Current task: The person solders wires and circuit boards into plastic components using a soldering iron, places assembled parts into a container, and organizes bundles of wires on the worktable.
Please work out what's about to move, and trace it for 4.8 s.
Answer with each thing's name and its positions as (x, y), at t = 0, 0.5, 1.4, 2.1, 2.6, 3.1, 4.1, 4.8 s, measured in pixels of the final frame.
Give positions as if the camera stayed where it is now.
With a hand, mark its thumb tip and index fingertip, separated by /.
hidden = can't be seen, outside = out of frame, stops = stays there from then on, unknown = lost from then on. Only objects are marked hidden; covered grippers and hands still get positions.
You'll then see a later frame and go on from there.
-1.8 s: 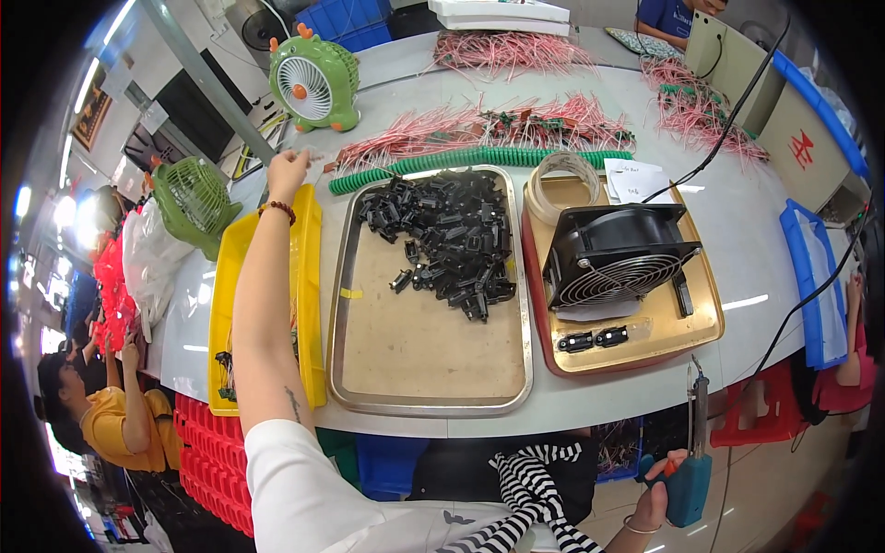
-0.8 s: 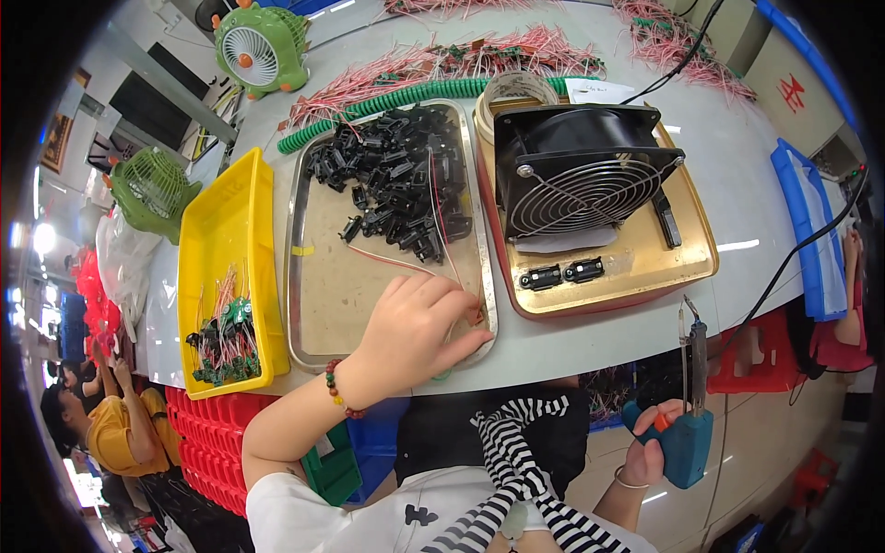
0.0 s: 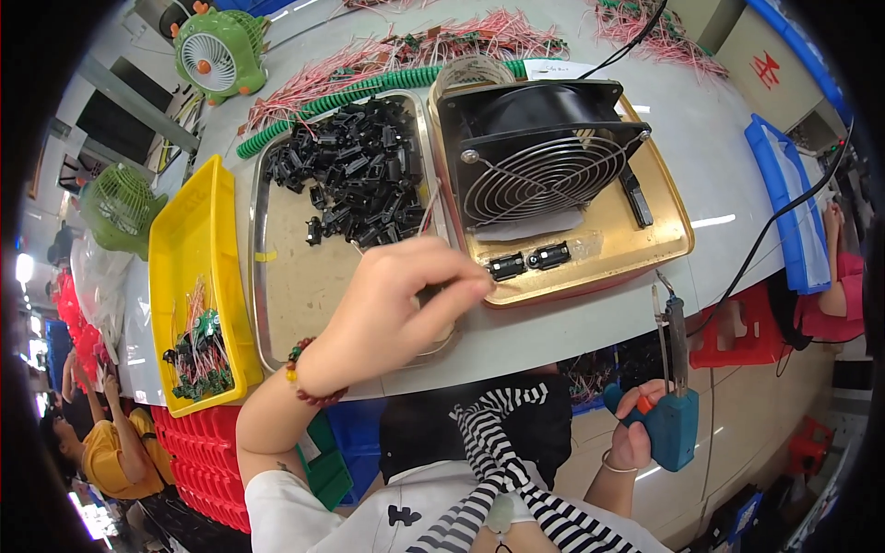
teal soldering gun: (675, 404) (666, 406) (659, 402) (646, 401) (613, 408) (613, 403) (618, 401) (631, 399)
green circuit board with wires: (430, 292) (452, 271) (444, 270) (448, 277) (403, 238) (402, 241) (404, 241) (412, 235)
left hand: (476, 291)/(475, 285) (478, 277)/(480, 267) (465, 278)/(478, 264) (474, 268)/(477, 260) (479, 268)/(481, 256) (479, 270)/(482, 256) (481, 276)/(488, 259) (486, 265)/(491, 257)
right hand: (636, 426)/(657, 390) (625, 433)/(644, 394) (614, 428)/(635, 390) (605, 427)/(623, 388) (571, 433)/(583, 416) (568, 430)/(576, 419) (571, 431)/(580, 403) (584, 436)/(602, 388)

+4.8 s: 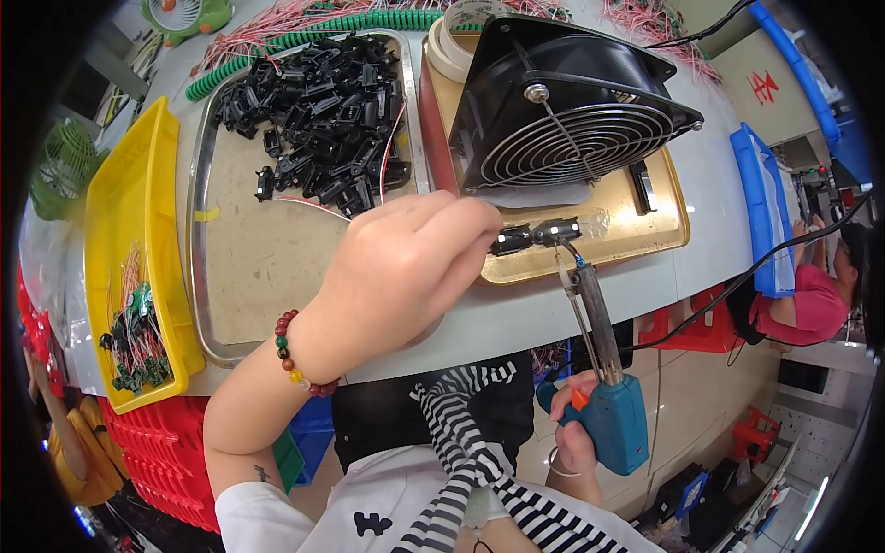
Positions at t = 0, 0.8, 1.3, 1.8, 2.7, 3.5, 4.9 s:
teal soldering gun: (613, 387) (613, 387) (614, 378) (604, 388) (588, 387) (599, 386) (601, 378)
green circuit board with wires: (382, 194) (373, 194) (421, 229) (420, 194) (428, 197) stops
left hand: (470, 235)/(480, 228) (472, 240)/(480, 229) (440, 246)/(473, 223) (440, 248)/(448, 241) stops
right hand: (564, 426)/(580, 374) (564, 426)/(581, 375) (569, 422)/(586, 367) (561, 417)/(577, 381) (549, 415)/(566, 390) (557, 413)/(572, 385) (557, 419)/(572, 384)

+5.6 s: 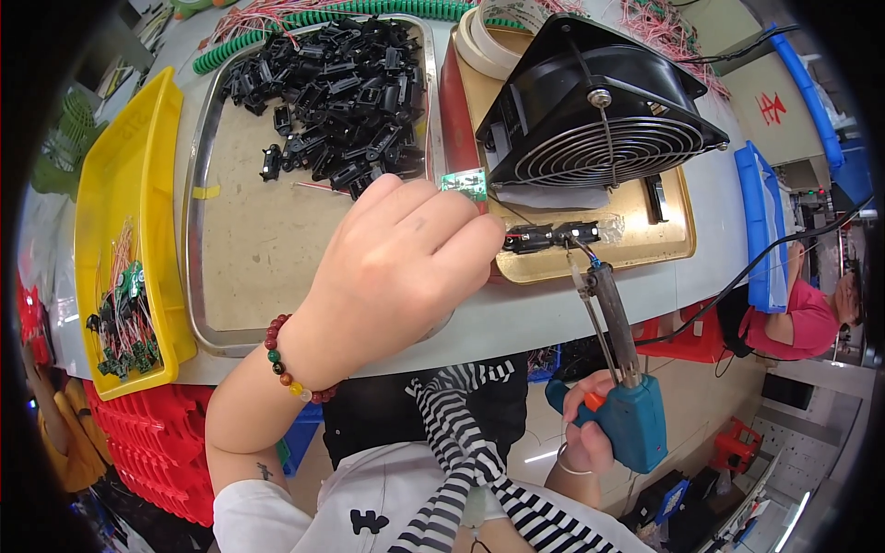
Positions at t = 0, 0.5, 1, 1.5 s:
teal soldering gun: (631, 386) (631, 384) (636, 386) (648, 380)
green circuit board with wires: (463, 185) (465, 188) (470, 191) (375, 195)
black plastic battery holder: (528, 239) (528, 239) (528, 239) (496, 193)
left hand: (469, 244)/(484, 234) (470, 249)/(484, 238) (499, 220)/(483, 177) (370, 236)/(353, 193)
right hand: (585, 431)/(599, 372) (585, 424)/(601, 378) (593, 430)/(610, 374) (608, 417)/(619, 368)

